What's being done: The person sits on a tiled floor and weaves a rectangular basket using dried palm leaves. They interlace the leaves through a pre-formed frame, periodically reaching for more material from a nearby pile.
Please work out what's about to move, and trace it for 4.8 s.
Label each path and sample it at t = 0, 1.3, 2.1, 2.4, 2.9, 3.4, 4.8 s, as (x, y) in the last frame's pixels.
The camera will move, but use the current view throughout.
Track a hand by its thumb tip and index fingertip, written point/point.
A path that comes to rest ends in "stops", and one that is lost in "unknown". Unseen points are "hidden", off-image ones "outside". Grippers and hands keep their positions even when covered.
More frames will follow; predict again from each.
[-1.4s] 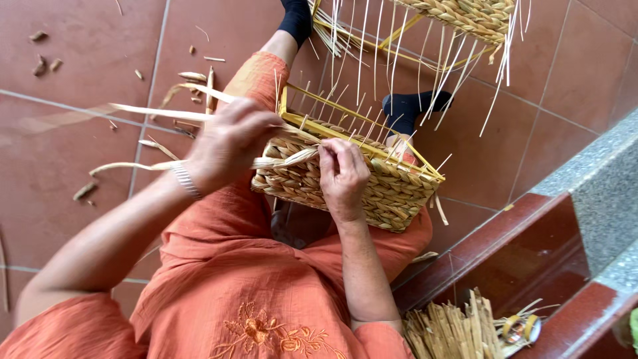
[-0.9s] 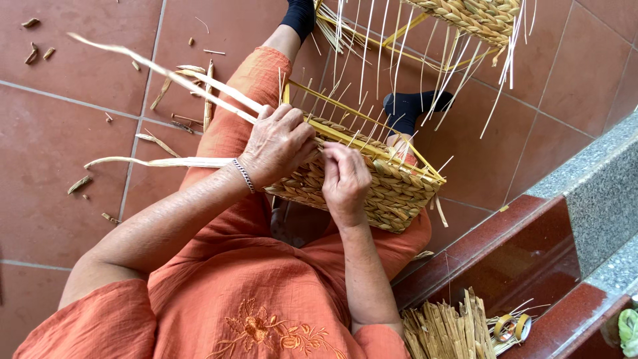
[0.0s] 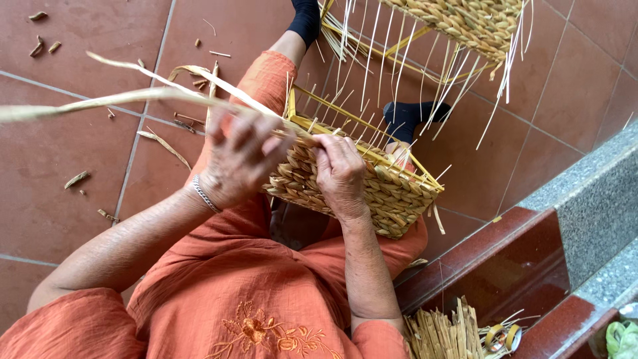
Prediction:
half-woven rectangular basket with yellow frame: (351, 177) (349, 169) (351, 171) (350, 167) (351, 163) (355, 163) (357, 165)
long single dried palm leaf strand: (159, 94) (200, 117) (185, 82) (183, 73) (164, 40) (169, 149) (187, 122)
pair of dried palm leaf strands: (219, 85) (233, 165) (185, 144) (148, 130) (238, 78) (318, 93) (321, 150)
left hand: (274, 148)/(287, 138) (283, 125)/(301, 108) (260, 156)/(258, 132) (209, 146)/(202, 135) (243, 101)/(248, 89) (294, 157)/(304, 134) (286, 93)/(275, 93)
right hand: (317, 146)/(317, 136) (313, 130)/(313, 127) (310, 128)/(304, 116) (296, 150)/(291, 130) (301, 162)/(304, 153) (308, 163)/(304, 151) (315, 157)/(330, 160)

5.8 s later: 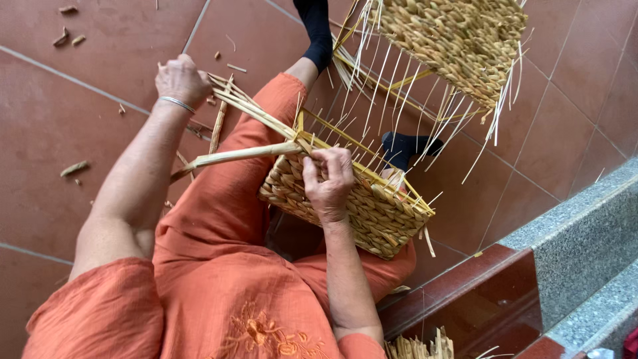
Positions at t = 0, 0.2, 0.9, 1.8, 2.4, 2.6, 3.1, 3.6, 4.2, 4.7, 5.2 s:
long single dried palm leaf strand: (224, 157) (224, 157) (224, 157) (182, 132) (164, 102) (158, 124) (191, 131) (188, 183) (196, 175) (157, 152) (74, 125)
pair of dried palm leaf strands: (239, 102) (209, 120) (240, 107) (234, 109) (248, 128) (223, 113) (228, 113) (240, 122) (238, 120) (238, 116) (246, 109)
left hand: (201, 63)/(188, 61) (169, 97)/(161, 98) (289, 142)/(283, 137) (266, 146)/(274, 139) (243, 122)/(252, 115) (242, 134)/(242, 131) (254, 129)/(254, 123) (279, 168)/(280, 155) (289, 169)/(289, 155) (263, 149)/(261, 126) (180, 150)/(183, 131)
right hand: (311, 157)/(318, 155) (347, 158)/(348, 153) (323, 144)/(322, 145) (308, 139)/(303, 133) (300, 152)/(297, 139) (299, 146)/(299, 138) (290, 146)/(292, 138) (294, 150)/(296, 142) (293, 149)/(292, 143) (292, 150)/(292, 141) (285, 152)/(292, 126)

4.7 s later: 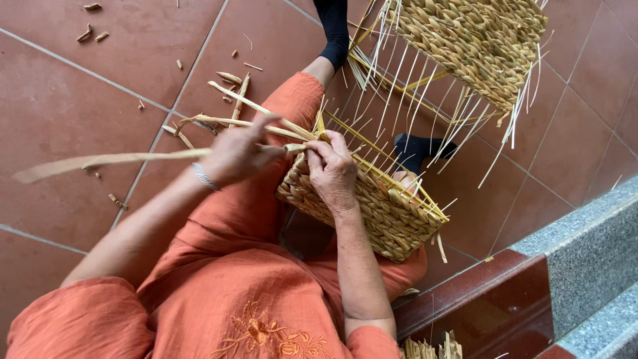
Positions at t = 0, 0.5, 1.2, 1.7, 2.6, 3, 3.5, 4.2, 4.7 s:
half-woven rectangular basket with yellow frame: (361, 194) (367, 191) (374, 185) (374, 185) (374, 185) (366, 191) (366, 191) (334, 167) (357, 206)
long single dried palm leaf strand: (179, 155) (117, 135) (215, 171) (196, 175) (223, 194) (176, 131) (255, 53) (334, 55) (346, 116)
pair of dried palm leaf strands: (254, 116) (263, 109) (263, 109) (263, 109) (263, 109) (263, 109) (269, 113) (256, 136) (299, 284)
left hand: (278, 150)/(276, 127) (197, 150)/(201, 131) (217, 174)/(220, 177) (227, 173)/(226, 165) (260, 182)/(256, 172) (205, 147)/(208, 128) (236, 47)/(229, 41) (263, 149)/(261, 118) (296, 212)/(304, 178)
right hand: (307, 151)/(308, 142) (301, 154)/(309, 128) (260, 154)/(257, 148) (266, 164)/(266, 164) (265, 173)/(267, 173) (317, 148)/(322, 132) (325, 140)/(327, 124) (384, 167)/(395, 168) (407, 235)/(414, 230)

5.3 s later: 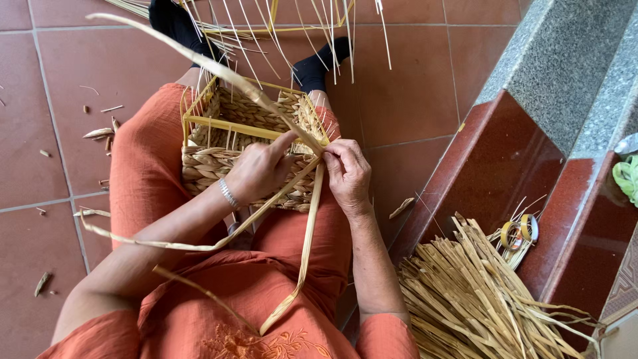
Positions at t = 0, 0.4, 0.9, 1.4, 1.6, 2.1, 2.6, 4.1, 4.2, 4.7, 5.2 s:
half-woven rectangular basket with yellow frame: (254, 150) (258, 149) (262, 146) (261, 143) (260, 143) (256, 145) (261, 142) (264, 141) (264, 139) stops
long single dried palm leaf strand: (224, 73) (278, 53) (234, 103) (235, 157) (234, 164) (187, 200) (158, 211) (218, 173) stops
pair of dried palm leaf strands: (274, 244) (280, 243) (284, 252) (279, 256) (279, 255) (266, 255) (196, 141) (291, 175) (292, 173) (299, 142) (240, 115)
left hand: (288, 157)/(295, 134) (321, 155)/(327, 147) (299, 178)/(315, 153) (263, 167)/(267, 158) (235, 174)/(255, 155) (278, 240)/(308, 209) (203, 147)/(209, 136) (301, 147)/(315, 145) (305, 148)/(316, 148) (278, 110)/(266, 102) (219, 77)/(211, 62)
right hand: (325, 150)/(328, 148) (334, 152)/(338, 151) (321, 151)/(321, 147) (325, 145)/(330, 148) (321, 142)/(329, 142) (316, 145)/(306, 140) (298, 176)/(302, 154) (296, 170)/(311, 171) (295, 169)/(313, 168) (317, 153)/(333, 146) (334, 150)/(342, 137)

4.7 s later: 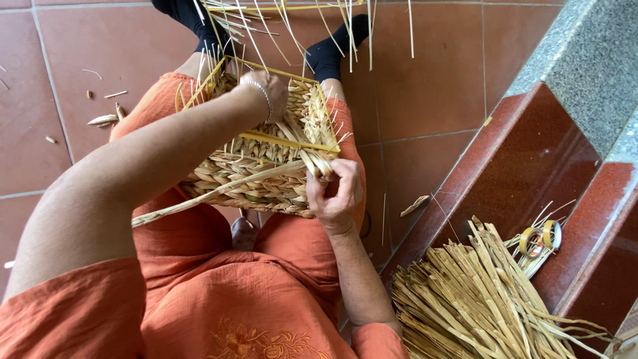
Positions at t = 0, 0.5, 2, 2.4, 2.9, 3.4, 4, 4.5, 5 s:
long single dried palm leaf strand: (184, 204) (184, 204) (184, 204) (184, 204) (184, 204) (150, 211) (204, 175) (127, 164) (155, 111)
pair of dried palm leaf strands: (299, 145) (240, 110) (219, 117) (271, 182) (310, 234) (365, 224) (377, 216) (369, 206) (364, 205)
left hand: (278, 108)/(266, 98) (213, 71)/(204, 54) (256, 132)/(259, 126) (274, 174)/(277, 161) (303, 330)/(333, 299) (274, 152)/(284, 142) (294, 148)/(296, 132) (257, 153)/(269, 143) (281, 136)/(277, 123)
right hand: (313, 168)/(331, 161) (333, 163)/(343, 150) (331, 166)/(338, 144) (334, 180)/(333, 174) (281, 191)/(302, 167) (327, 153)/(344, 156) (335, 155)/(348, 157) (339, 152)/(351, 157) (342, 164)/(354, 177)

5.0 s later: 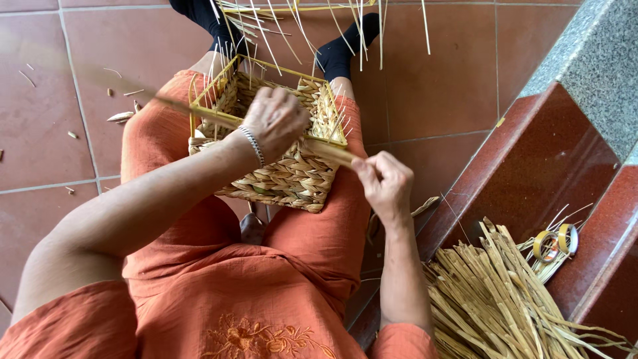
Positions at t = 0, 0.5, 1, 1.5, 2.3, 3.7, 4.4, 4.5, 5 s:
long single dried palm leaf strand: (174, 103) (246, 140) (303, 105) (276, 106) (351, 124) (352, 111) (344, 114) (343, 115) (358, 116)
pair of dried palm leaf strands: (377, 199) (358, 195) (353, 185) (353, 185) (353, 185) (346, 190) (341, 195) (344, 193) (337, 187)
left hand: (294, 132)/(291, 118) (324, 131)/(322, 131) (318, 133)/(343, 121) (322, 145)/(340, 128) (330, 135)/(323, 130) (340, 143)/(353, 127) (308, 194)/(325, 173) (311, 199)/(331, 175) (307, 141)/(300, 134)
right hand: (355, 158)/(366, 172) (338, 177)/(346, 174) (356, 128)/(358, 117) (323, 90)/(318, 78) (370, 141)/(370, 140) (336, 156)/(337, 144) (331, 139)/(336, 133) (326, 137)/(328, 131) (334, 171)/(330, 132)

